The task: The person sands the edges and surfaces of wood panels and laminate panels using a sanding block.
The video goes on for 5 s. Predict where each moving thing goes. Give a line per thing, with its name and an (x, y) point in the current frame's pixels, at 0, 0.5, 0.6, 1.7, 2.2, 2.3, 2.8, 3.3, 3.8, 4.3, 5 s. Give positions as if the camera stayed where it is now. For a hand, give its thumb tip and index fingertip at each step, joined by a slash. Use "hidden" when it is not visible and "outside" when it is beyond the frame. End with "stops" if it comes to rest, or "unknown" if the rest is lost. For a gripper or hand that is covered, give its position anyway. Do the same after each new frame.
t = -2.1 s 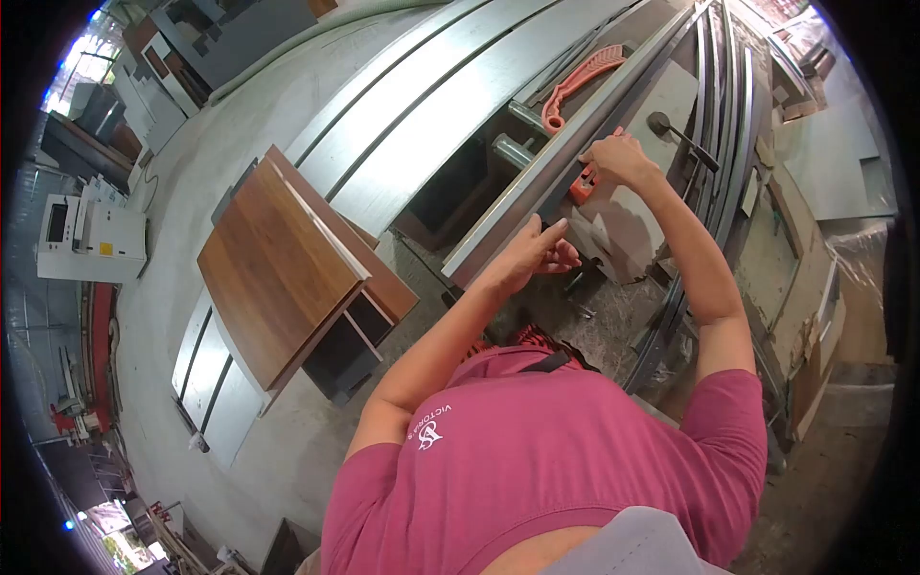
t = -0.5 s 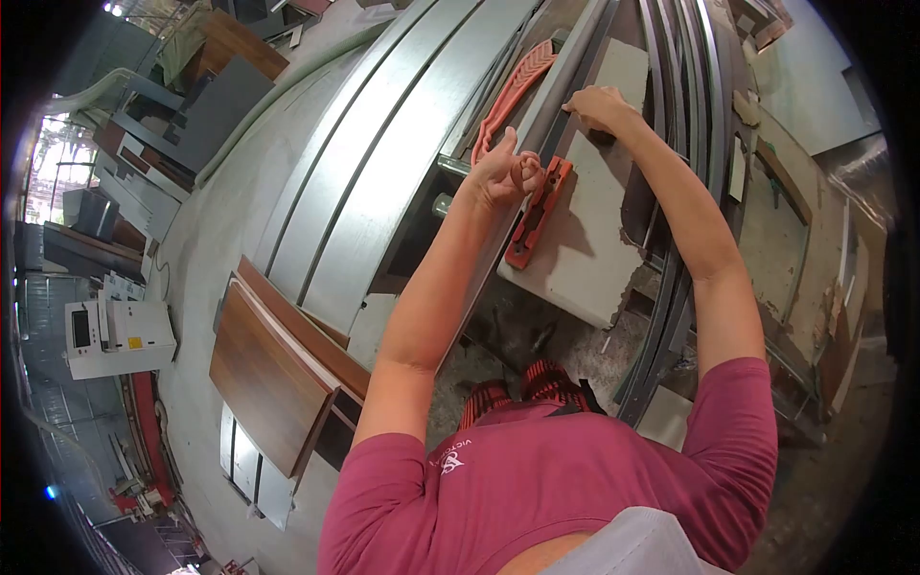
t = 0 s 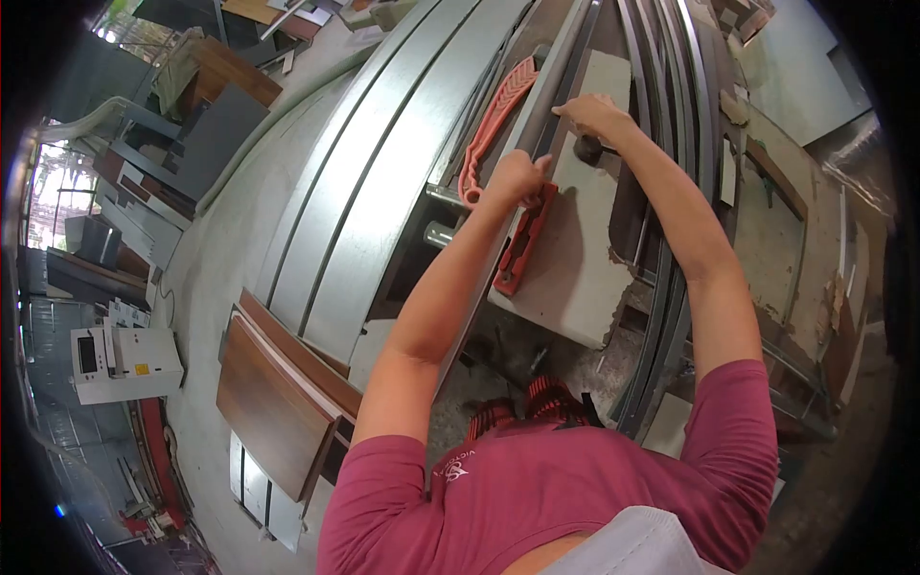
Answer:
long dark grey laminate strip: (565, 86) (581, 26) (538, 35) (275, 547) (266, 523) (262, 505) (247, 416) (310, 221) stops
long dark grey laminate strip: hidden hidden hidden hidden hidden hidden hidden hidden (683, 315) (737, 294) outside
left hand: (548, 154)/(535, 178) (519, 134)/(488, 133) (434, 188)/(398, 192) outside outside outside (241, 530)/(234, 526) (226, 533)/(214, 524) (423, 542)/(418, 533) (574, 520)/(577, 502) outside/(548, 570)
right hand: (579, 119)/(560, 108) (594, 68)/(588, 75) (604, 55)/(588, 70) (250, 432)/(248, 431) (268, 410)/(267, 411) (275, 378)/(273, 380) (292, 379)/(300, 359) (564, 513)/(557, 480) (626, 454)/(628, 437) (661, 476)/(658, 449) outside

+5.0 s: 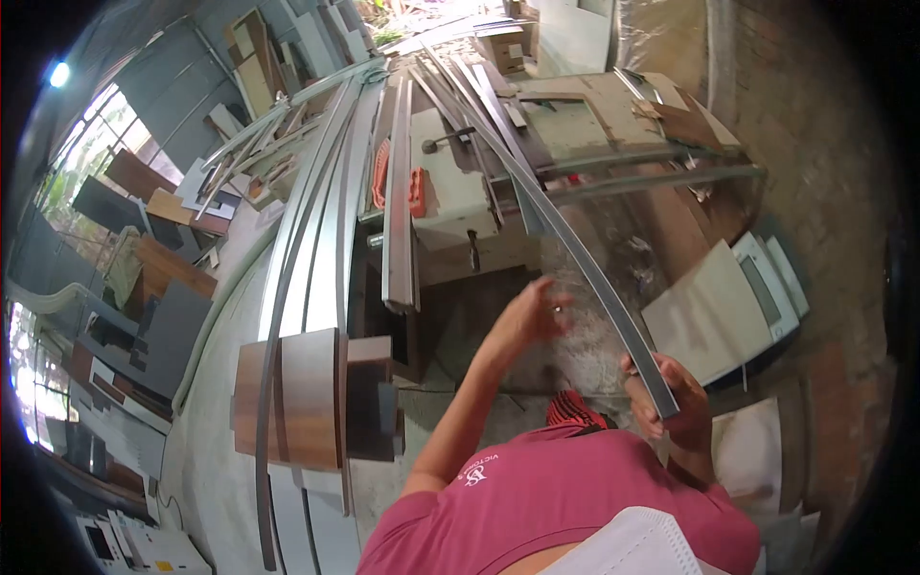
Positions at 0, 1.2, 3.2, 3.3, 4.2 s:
long dark grey laminate strip: (543, 204) outside hidden hidden outside
left hand: (534, 284)/(556, 280) (634, 562)/(635, 566) unknown
right hand: (675, 357)/(627, 366) outside unknown

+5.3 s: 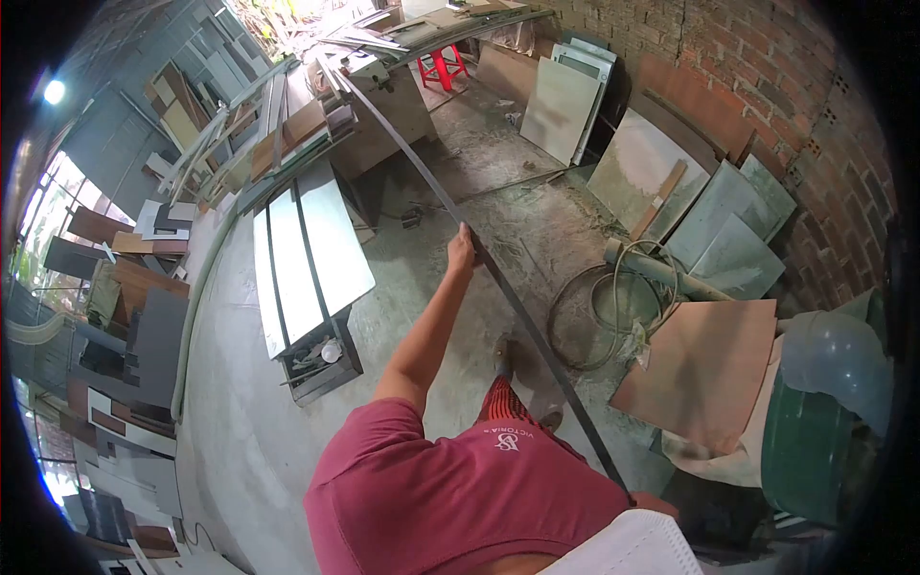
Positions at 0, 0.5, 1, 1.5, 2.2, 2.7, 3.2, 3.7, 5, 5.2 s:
long dark grey laminate strip: (477, 247) (447, 213) (421, 168) (368, 113) (350, 91) (357, 74) (358, 72) (344, 70) (329, 52) (328, 52)
left hand: (464, 221)/(478, 236) (431, 201)/(442, 214) (461, 324)/(473, 335) (412, 241)/(428, 248) (385, 193)/(394, 199) (396, 138)/(397, 146) (395, 117)/(388, 122) (374, 105)/(369, 107) (345, 74)/(342, 77) (341, 71)/(338, 73)
right hand: (613, 511)/(614, 512) (586, 431)/(576, 453) (516, 332)/(511, 357) (443, 227)/(441, 251) (398, 149)/(398, 166) (387, 123)/(386, 137) (385, 109)/(384, 122) (369, 79)/(371, 85) (334, 48)/(333, 49) (326, 58)/(326, 56)

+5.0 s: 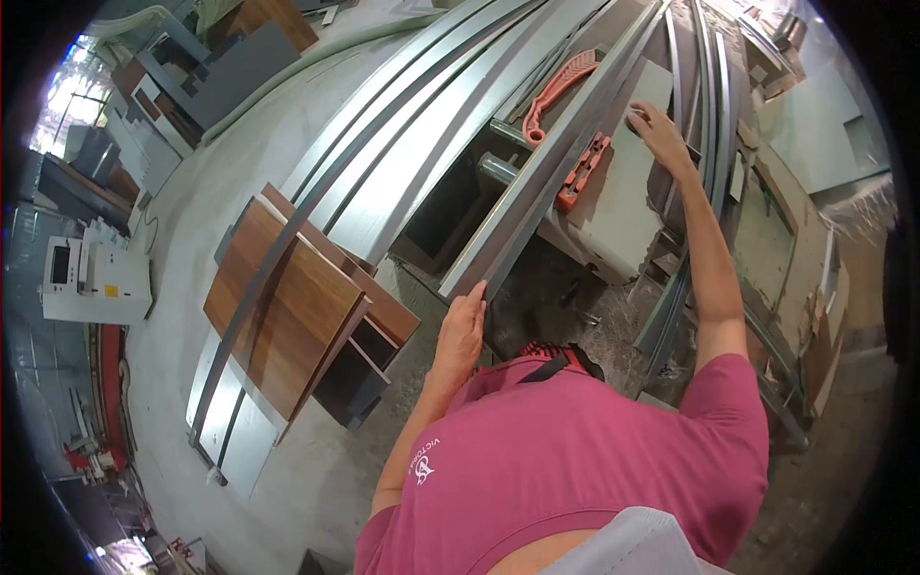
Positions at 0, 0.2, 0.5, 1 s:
long dark grey laminate strip: (586, 141) (593, 125) (602, 113) (614, 95)
left hand: (483, 306)/(483, 286) (505, 269)/(503, 251) (530, 229)/(527, 211) (536, 211)/(530, 198)
right hand: (632, 114)/(635, 104) (607, 90)/(618, 76) (603, 82)/(622, 66) (612, 79)/(625, 65)

